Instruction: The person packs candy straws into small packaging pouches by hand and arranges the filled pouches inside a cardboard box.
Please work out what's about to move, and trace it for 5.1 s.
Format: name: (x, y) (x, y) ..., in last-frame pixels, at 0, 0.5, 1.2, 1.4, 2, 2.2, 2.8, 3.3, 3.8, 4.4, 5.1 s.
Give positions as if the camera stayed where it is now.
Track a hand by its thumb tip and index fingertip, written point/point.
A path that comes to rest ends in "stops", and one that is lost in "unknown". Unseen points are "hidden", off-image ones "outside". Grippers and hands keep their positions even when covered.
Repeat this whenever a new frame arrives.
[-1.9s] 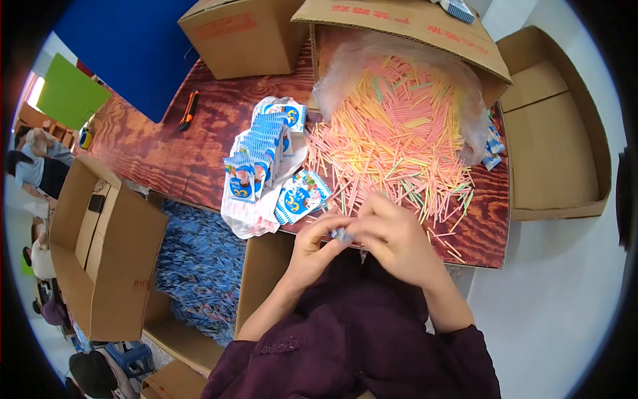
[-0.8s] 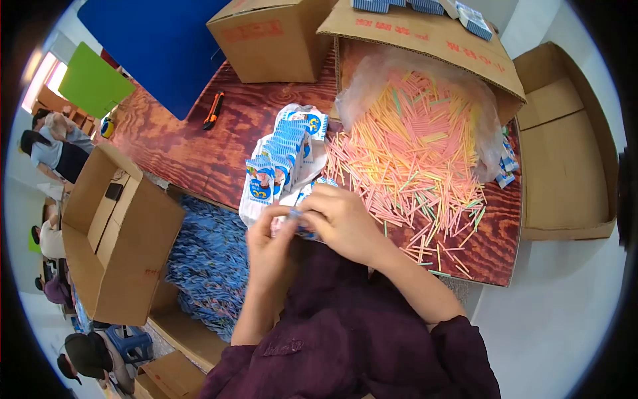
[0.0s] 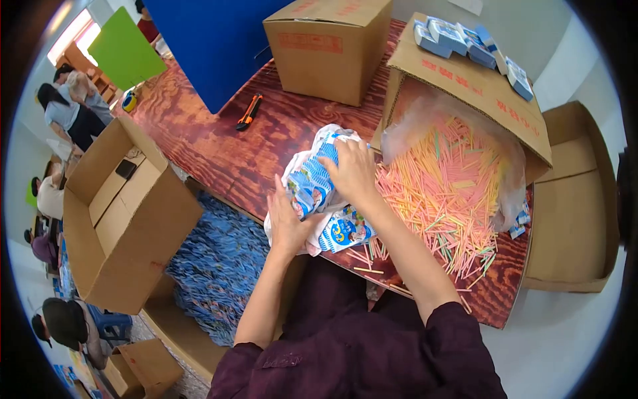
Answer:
stack of filled blue pouches: (315, 180) (308, 188) (179, 336) (149, 315) hidden hidden hidden hidden hidden hidden hidden
open cardboard box with a black phone: (128, 214) (128, 214) (128, 214) (128, 214) (128, 214) (128, 214) (128, 214) (128, 214) (115, 208) (119, 204) (120, 219)
left hand: (318, 214)/(277, 175) (331, 198)/(300, 165) (227, 310)/(195, 296) (188, 310)/(167, 298) (171, 289)/(165, 286) (168, 291)/(161, 288) (179, 296)/(168, 297) (177, 291)/(169, 289) (180, 291)/(165, 297) (136, 306)/(140, 294) (108, 298)/(110, 276)
right hand: (323, 158)/(337, 141) (315, 165)/(321, 155) (210, 288)/(209, 280) (178, 291)/(178, 286) (160, 272)/(160, 269) (170, 277)/(169, 270) (171, 286)/(174, 279) (137, 304)/(113, 300) (117, 226)/(107, 215) (120, 226)/(106, 212) (113, 242)/(102, 230)

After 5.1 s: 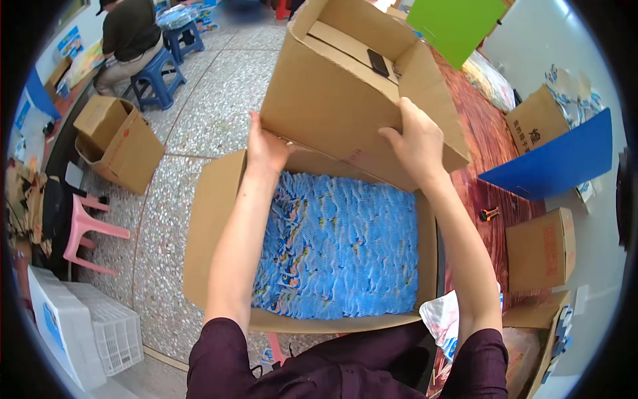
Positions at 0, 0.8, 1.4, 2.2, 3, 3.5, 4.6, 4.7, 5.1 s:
open cardboard box with a black phone: (357, 98) (370, 96) stops
blue and white candy pouch: (455, 348) (455, 348) (455, 348) (455, 348) (455, 348) (455, 348) (445, 385) (431, 392) (433, 390)
left hand: (250, 110)/(281, 102) (267, 200)/(259, 189) (289, 192)/(270, 171) (265, 201)/(256, 188) (264, 195)/(262, 187) (364, 273)/(365, 264) (450, 397)/(455, 398) outside/(453, 398) (450, 393)/(448, 390)
right hand: (385, 128)/(400, 108) (397, 151)/(400, 125) (336, 238)/(333, 234) (378, 314)/(375, 306) (379, 347)/(379, 338) (418, 392)/(419, 383) (458, 398)/(463, 392) outside/(455, 396) (456, 398)/outside

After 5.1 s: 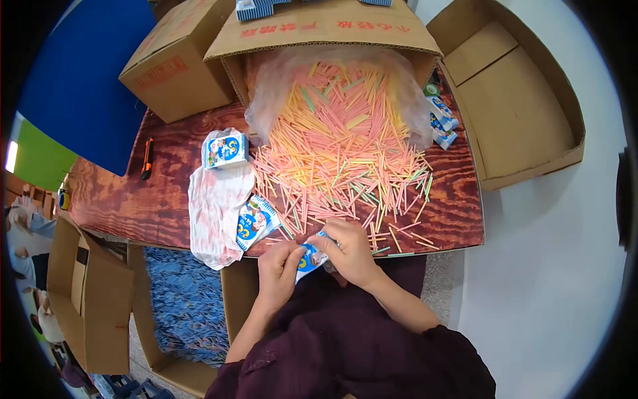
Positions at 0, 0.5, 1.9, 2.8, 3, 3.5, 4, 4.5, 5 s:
blue and white candy pouch: (311, 256) (272, 233) (297, 198) (356, 148) (331, 141) (303, 162) (325, 176) (316, 193) (349, 260)
bunch of pink and yellow candy straws: hidden hidden (363, 141) (353, 181) (358, 175) (373, 151) (351, 181) (346, 207) (363, 220)
left hand: (303, 251)/(300, 251) (264, 243)/(268, 247) (288, 205)/(293, 209) (347, 153)/(351, 159) (325, 152)/(330, 154) (304, 167)/(312, 168) (322, 176)/(329, 170) (319, 199)/(330, 188) (331, 245)/(333, 239)
right hand: (314, 242)/(323, 241) (320, 189)/(323, 190) (355, 139)/(357, 151) (343, 172)/(336, 178) (350, 167)/(342, 172) (368, 147)/(359, 154) (342, 186)/(341, 191) (322, 201)/(328, 201) (339, 215)/(336, 211)

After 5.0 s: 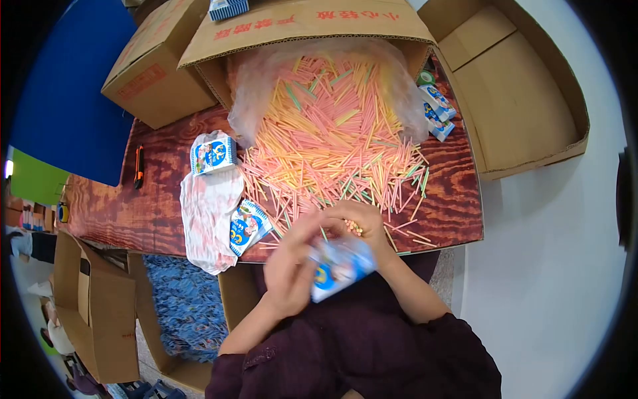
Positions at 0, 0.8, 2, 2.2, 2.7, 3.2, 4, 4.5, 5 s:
blue and white candy pouch: (341, 267) (361, 283) (296, 227) (307, 233) (320, 234) (303, 231) (305, 247) (206, 193) (209, 170)
bunch of pink and yellow candy straws: (353, 227) (350, 228) (358, 219) (365, 212) (339, 200) (298, 219) hidden hidden hidden
left hand: (318, 258)/(321, 252) (334, 275)/(335, 269) (285, 233)/(283, 232) (289, 231)/(290, 228) (305, 232)/(305, 227) (291, 228)/(290, 220) (280, 235)/(283, 229) (193, 179)/(194, 175) (196, 160)/(191, 152)
right hand: (327, 224)/(324, 220) (320, 224)/(314, 216) (327, 213)/(320, 207) (335, 199)/(327, 196) (354, 157)/(307, 179) (300, 227)/(296, 179) (296, 234)/(283, 222) (314, 208)/(304, 204) (315, 214)/(309, 212)

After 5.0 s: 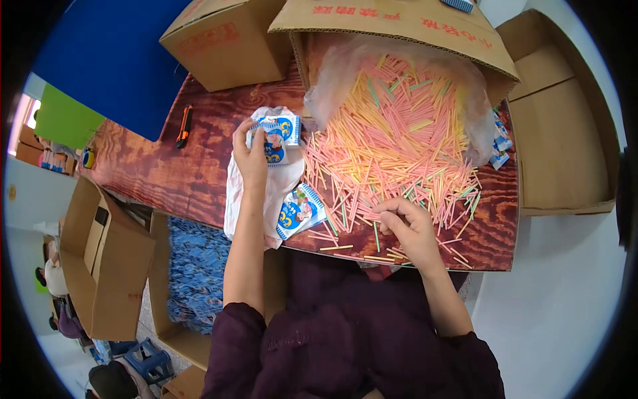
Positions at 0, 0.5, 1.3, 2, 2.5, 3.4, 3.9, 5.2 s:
blue and white candy pouch: (299, 210) (299, 210) (299, 210) (309, 217) (306, 218) (342, 236) (339, 229) (360, 216)
left hand: (259, 131)/(254, 122) outside (301, 215)/(289, 200) (301, 211)/(289, 206) (295, 207)/(292, 209) (329, 233)/(327, 235) (325, 231)/(321, 232) (350, 218)/(351, 218)
right hand: (384, 215)/(377, 212) (350, 224)/(346, 219) (361, 217)/(362, 209) (335, 236)/(334, 230) (316, 236)/(313, 226) (354, 229)/(356, 228) (368, 199)/(374, 183) (426, 157)/(417, 159)

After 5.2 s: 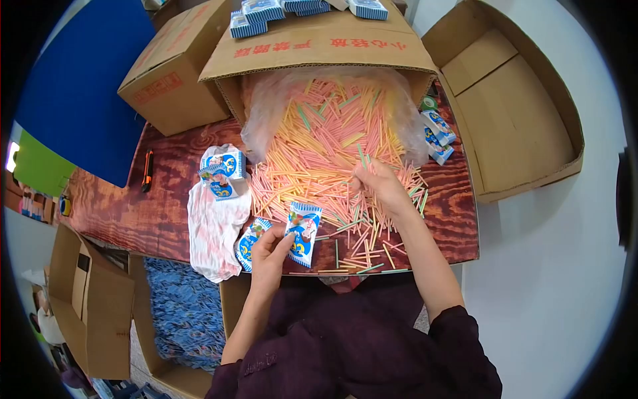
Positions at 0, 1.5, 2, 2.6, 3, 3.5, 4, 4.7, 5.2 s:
blue and white candy pouch: (302, 233) (356, 218) (279, 210) (343, 250) (376, 275) (301, 247) (308, 246) (305, 243) (300, 243)
bunch of pink and yellow candy straws: (363, 168) hidden (359, 196) (374, 211) (364, 230) (364, 236) (380, 205) (297, 226) hidden
left hand: (292, 236)/(294, 237) (340, 217)/(338, 212) (272, 215)/(281, 214) (322, 249)/(324, 245) (350, 274)/(352, 267) (283, 250)/(284, 251) (287, 250)/(290, 247) (290, 247)/(294, 240) (289, 246)/(287, 242)
right hand: (356, 168)/(350, 171) (337, 212)/(333, 201) (350, 196)/(344, 194) (344, 211)/(344, 209) (336, 226)/(330, 224) (331, 231)/(326, 229) (362, 191)/(332, 205) (289, 248)/(280, 203) (301, 245)/(287, 221)

